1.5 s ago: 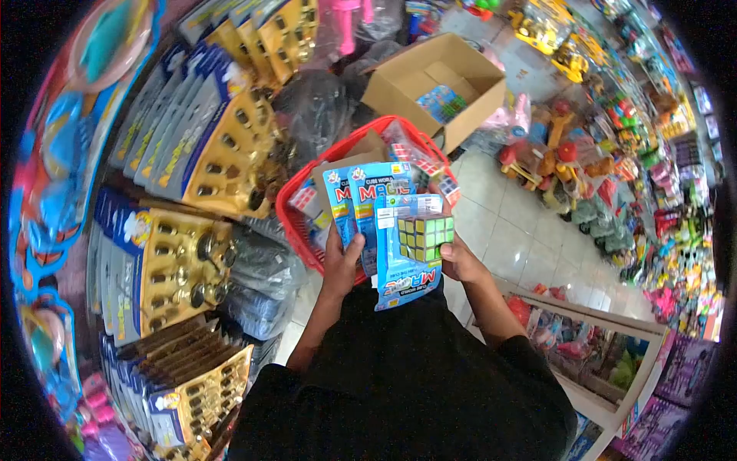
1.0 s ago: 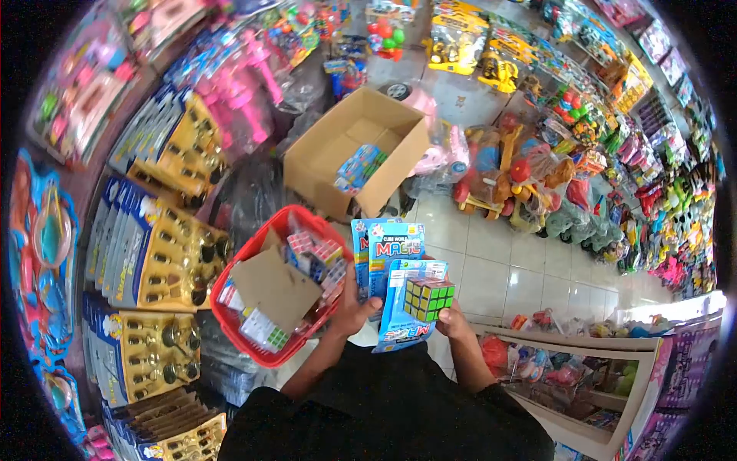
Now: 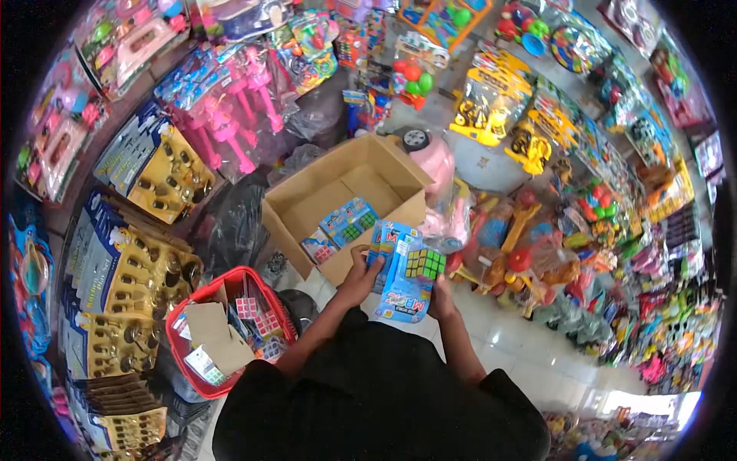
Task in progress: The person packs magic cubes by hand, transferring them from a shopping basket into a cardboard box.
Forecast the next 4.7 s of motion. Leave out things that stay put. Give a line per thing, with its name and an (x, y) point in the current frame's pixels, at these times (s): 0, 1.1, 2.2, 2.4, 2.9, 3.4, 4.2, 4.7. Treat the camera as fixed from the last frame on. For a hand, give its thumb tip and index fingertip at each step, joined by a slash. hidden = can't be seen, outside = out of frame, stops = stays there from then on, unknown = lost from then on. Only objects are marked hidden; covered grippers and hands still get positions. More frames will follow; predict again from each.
blue blister pack with green-faced cube: (412, 280) (377, 180) (336, 193) (335, 200) (342, 195) (334, 202) (326, 213) (326, 213)
pair of blue cube blister packs: (387, 244) (363, 197) (315, 214) (311, 227) (308, 213) (304, 223) stops
left hand: (380, 260)/(367, 250) (359, 179)/(374, 182) (317, 213)/(317, 217) (302, 225)/(299, 228) (325, 215)/(307, 206) (311, 233)/(307, 217) (341, 227)/(341, 231) (363, 307)/(362, 313)
right hand: (438, 274)/(412, 269) (377, 171)/(375, 180) (339, 177)/(330, 188) (335, 185)/(329, 196) (342, 188)/(348, 187) (332, 193)/(337, 189) (354, 209)/(348, 213) (377, 288)/(378, 284)

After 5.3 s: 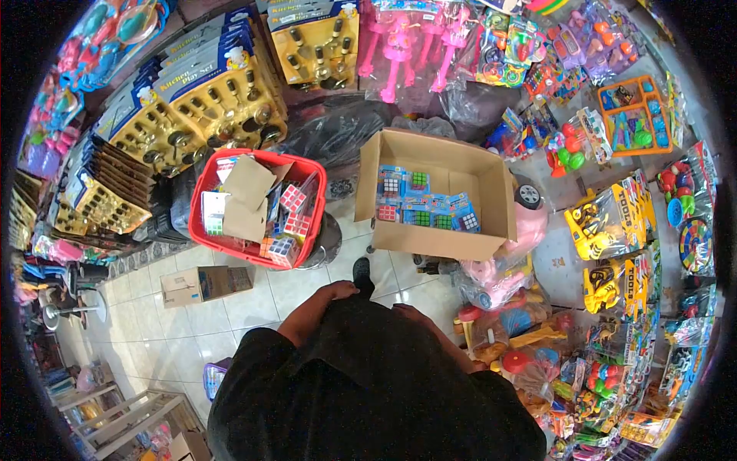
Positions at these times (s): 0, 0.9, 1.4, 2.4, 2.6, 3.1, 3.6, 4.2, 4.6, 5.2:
blue Magic cube blister pack: hidden (234, 190) (224, 180) (213, 158) (216, 160) (219, 177) (250, 233) (263, 211) (246, 210) (261, 230)
blue Magic cube blister pack: hidden (243, 223) (243, 223) (231, 225) (236, 228) (207, 247) (249, 277) (274, 207) (228, 187) (257, 191)
left hand: (360, 292)/(356, 293) (291, 280)/(297, 278) (218, 202)/(222, 185) (201, 165)/(210, 162) (202, 163)/(212, 162) (208, 167)/(219, 167) (235, 239)/(261, 235) (235, 204)/(258, 203) (197, 205)/(215, 190) (227, 218)/(244, 203)
right hand: (394, 319)/(388, 309) (333, 267)/(332, 258) (233, 221)/(244, 210) (234, 226)/(250, 218) (239, 234)/(252, 227) (196, 254)/(202, 248) (243, 297)/(249, 281) (334, 250)/(340, 237) (290, 226)/(302, 232) (370, 227)/(364, 228)

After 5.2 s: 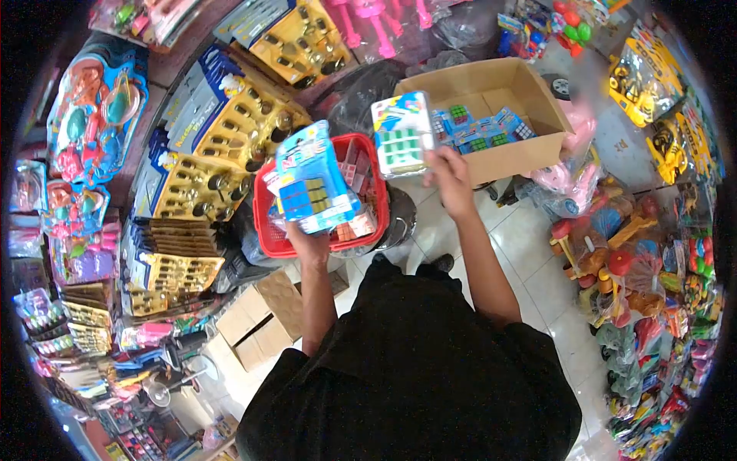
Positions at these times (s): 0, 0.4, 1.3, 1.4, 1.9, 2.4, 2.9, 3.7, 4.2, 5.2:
blue Magic cube blister pack: (328, 207) (455, 165) (481, 129) (473, 127) (476, 106) (474, 113) (478, 113) (473, 110) (478, 113) (478, 113)
blue Magic cube blister pack: (309, 176) (482, 174) (506, 133) (498, 126) (494, 105) (484, 109) (490, 109) (502, 106) stops
white box with green and orange cube: (403, 135) (525, 187) (539, 122) (530, 114) (516, 89) (500, 90) (507, 95) (512, 91) (517, 109) (520, 86)
left hand: (289, 210)/(301, 191) (467, 188)/(465, 175) (500, 144)/(487, 128) (495, 136)/(480, 122) (497, 112)/(474, 101) (483, 112)/(469, 106) (488, 119)/(473, 111) (486, 123)/(482, 100) (512, 139)/(500, 124) (517, 144)/(515, 132)
right hand: (430, 155)/(425, 160) (544, 223)/(529, 217) (559, 130)/(550, 123) (543, 120)/(541, 113) (525, 93)/(515, 98) (507, 86)/(500, 96) (512, 95)/(509, 102) (514, 94)/(521, 90) (520, 107)/(525, 112) (527, 90)/(530, 84)

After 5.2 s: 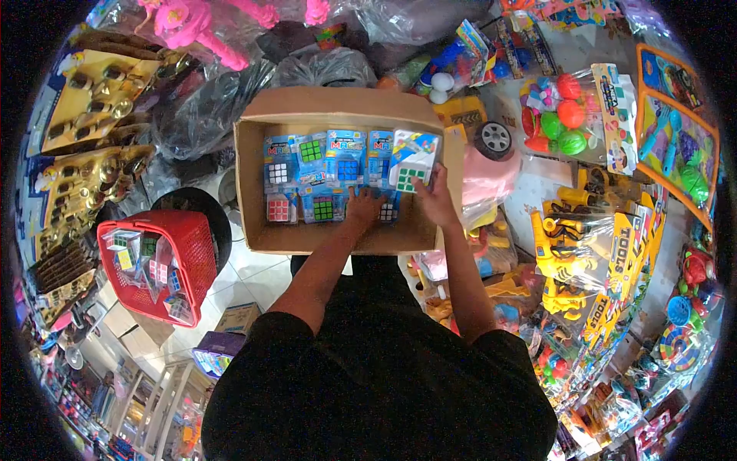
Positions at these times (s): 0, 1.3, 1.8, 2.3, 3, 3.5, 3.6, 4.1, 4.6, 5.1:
white box with green and orange cube: (412, 161) (370, 189) (315, 182) (276, 194) (271, 212) stops
left hand: (376, 218)/(383, 198) (286, 217)/(280, 196) (289, 225)/(282, 205) (274, 261)/(262, 248) (247, 272)/(244, 268) (293, 288)/(290, 282) (292, 284)/(290, 278) (275, 302)/(271, 296) (260, 332)/(256, 330) (218, 326)/(221, 319)
right hand: (415, 179)/(431, 162) (369, 199)/(377, 192) (311, 197)/(326, 179) (277, 204)/(288, 188) (290, 220)/(301, 204) (318, 290)/(326, 276) (321, 279)/(330, 268) (330, 292)/(332, 288) (325, 304)/(327, 299) (275, 301)/(280, 298)

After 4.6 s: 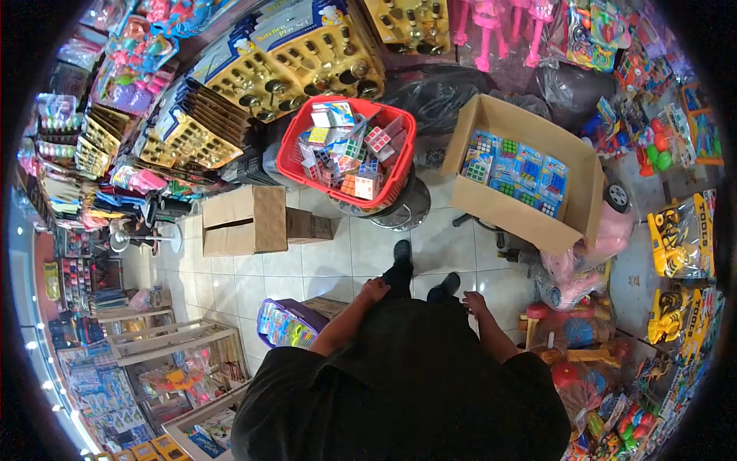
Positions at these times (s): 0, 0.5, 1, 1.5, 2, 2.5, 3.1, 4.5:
small orange-faced cube in clear wrapper: (365, 187) (365, 187) (365, 187) (358, 182) (332, 174) (298, 183) (320, 169) hidden
white cube box with blue stripe: hidden (327, 151) (327, 151) (327, 151) hidden hidden hidden (329, 135)
left hand: (391, 286)/(383, 287) (351, 258)/(353, 259) (328, 247)/(332, 249) (331, 171)/(344, 167) (322, 177)/(331, 165) (290, 183)/(295, 174) (311, 167)/(310, 162) (312, 138)/(326, 135)
right hand: (464, 292)/(464, 292) (423, 264)/(426, 267) (390, 224)/(392, 222) (359, 188)/(372, 168) (335, 168)/(347, 163) (340, 192)/(350, 177) (347, 154)/(357, 157) (368, 139)/(375, 132)

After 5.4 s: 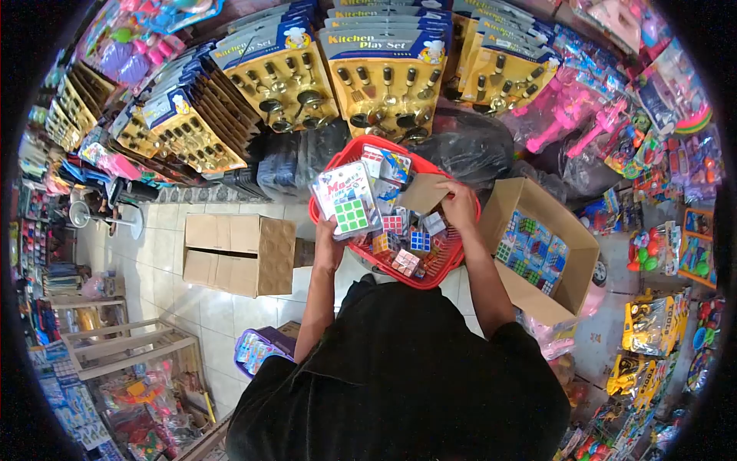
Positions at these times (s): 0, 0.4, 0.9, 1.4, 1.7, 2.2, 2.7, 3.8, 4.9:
white cube box with blue stripe: (326, 202) (360, 222) (404, 248) (487, 276) (510, 291) (519, 260) (507, 230) (516, 238) (493, 233)
white Magic pack with green cube: (348, 201) (361, 197) (414, 250) (505, 283) (526, 298) (537, 266) (529, 242) (549, 245) (529, 239)
blue blister pack with white-faced cube: (423, 195) (422, 227) (433, 279) (529, 318) (551, 329) (555, 293) (552, 261) hidden (542, 262)
left hand: (332, 216)/(338, 201) (350, 212)/(346, 193) (406, 274)/(411, 248) (494, 305)/(496, 283) (516, 317)/(519, 302) (525, 282)/(525, 270) (522, 248)/(518, 237) (535, 251)/(526, 241) (495, 237)/(497, 234)
right hand: (447, 198)/(438, 185) (435, 232)/(435, 216) (466, 263)/(480, 251) (551, 337)/(557, 302) (551, 343)/(575, 315) (561, 302)/(568, 290) (564, 266)/(559, 262) (572, 246)/(563, 229) (531, 254)/(533, 236)

